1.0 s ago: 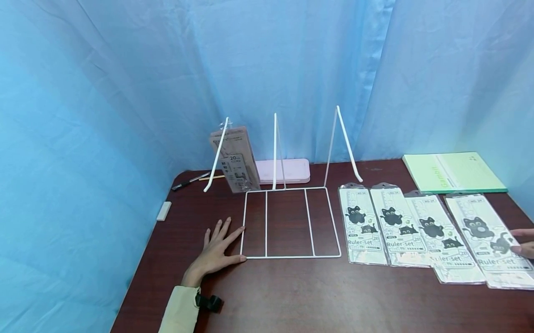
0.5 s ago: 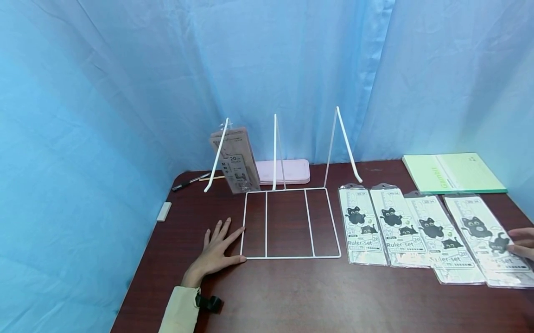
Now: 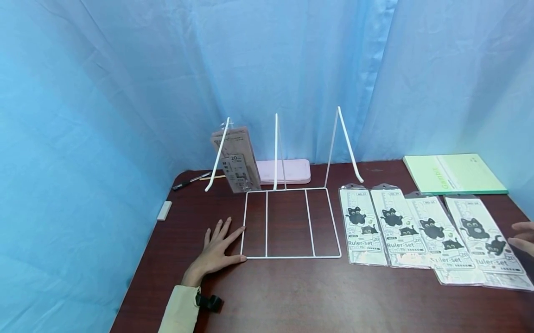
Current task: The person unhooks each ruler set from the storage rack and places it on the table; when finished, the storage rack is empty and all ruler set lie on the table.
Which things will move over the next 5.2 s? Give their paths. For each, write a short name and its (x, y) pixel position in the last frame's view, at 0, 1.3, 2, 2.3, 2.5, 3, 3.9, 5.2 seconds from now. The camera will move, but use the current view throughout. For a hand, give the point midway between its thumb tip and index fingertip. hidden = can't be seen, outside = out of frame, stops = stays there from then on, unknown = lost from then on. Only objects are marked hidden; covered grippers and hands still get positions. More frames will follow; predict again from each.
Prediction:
right hand: (513, 229) (400, 217) (360, 227) (354, 229) (350, 229) (345, 234) (341, 242) (340, 242)

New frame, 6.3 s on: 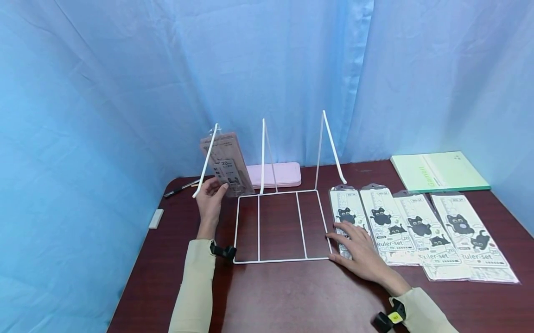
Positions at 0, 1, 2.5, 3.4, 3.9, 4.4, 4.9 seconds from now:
beige ruler set: (227, 166) (226, 169) (222, 181) (219, 191) (217, 199) (215, 205) (214, 209)
left hand: (229, 181) (235, 187) (229, 202) (227, 211) (226, 218) (223, 225) (223, 228)

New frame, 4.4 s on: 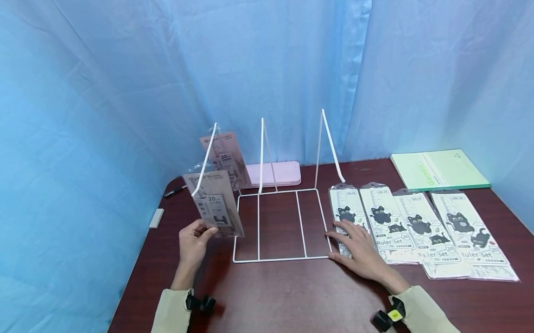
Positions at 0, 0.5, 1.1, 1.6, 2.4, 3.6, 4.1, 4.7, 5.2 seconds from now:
beige ruler set: (214, 204) (214, 208) (211, 214) (209, 221) (203, 230) (197, 235) (174, 227) (164, 218) (171, 215)
left hand: (222, 224) (222, 228) (221, 233) (219, 238) (212, 247) (208, 248) (190, 246) (177, 238) (177, 233)

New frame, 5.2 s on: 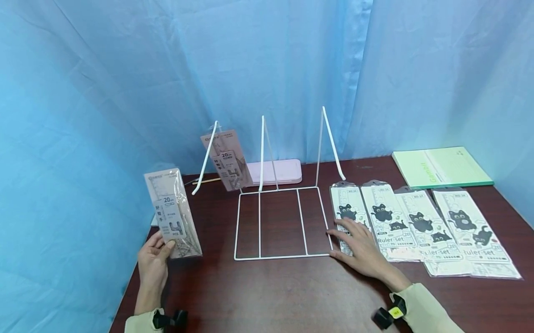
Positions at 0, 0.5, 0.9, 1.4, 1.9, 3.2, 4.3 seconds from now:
beige ruler set: (173, 214) (186, 218) (193, 223) (201, 227) stops
left hand: (178, 231) (185, 232) (188, 234) (194, 236) (199, 235) (195, 226) (213, 193)

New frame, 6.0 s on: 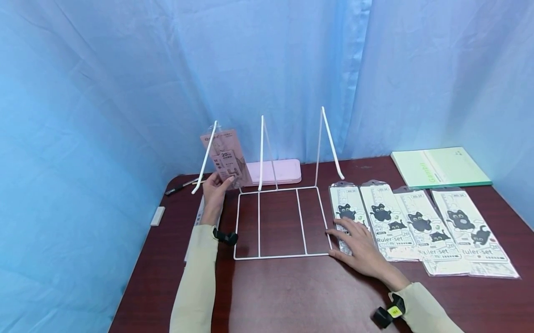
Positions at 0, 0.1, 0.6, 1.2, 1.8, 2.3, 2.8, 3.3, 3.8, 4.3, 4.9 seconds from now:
pink ruler set: (227, 160) (227, 160) (227, 162) (226, 166) (224, 170) (223, 174) (221, 179) (220, 183) (219, 187) (217, 192) (214, 197)
left hand: (236, 172) (236, 173) (234, 175) (234, 180) (231, 185) (230, 188) (228, 193) (227, 196) (227, 200) (225, 205) (222, 210)

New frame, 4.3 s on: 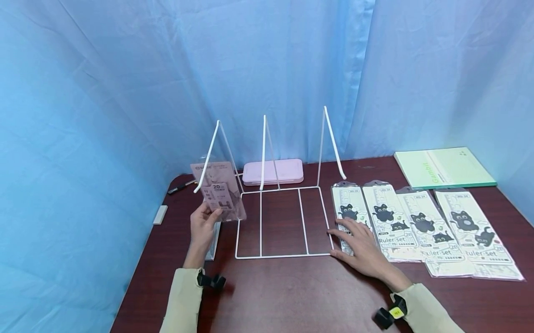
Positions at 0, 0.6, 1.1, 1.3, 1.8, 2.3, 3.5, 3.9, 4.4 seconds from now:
pink ruler set: (219, 191) (216, 197) (214, 202) (213, 205) (211, 211) (207, 218) (176, 221) (162, 215) (162, 212)
left hand: (227, 205) (224, 209) (223, 215) (223, 217) (220, 223) (218, 228) (192, 232) (177, 228) (170, 227)

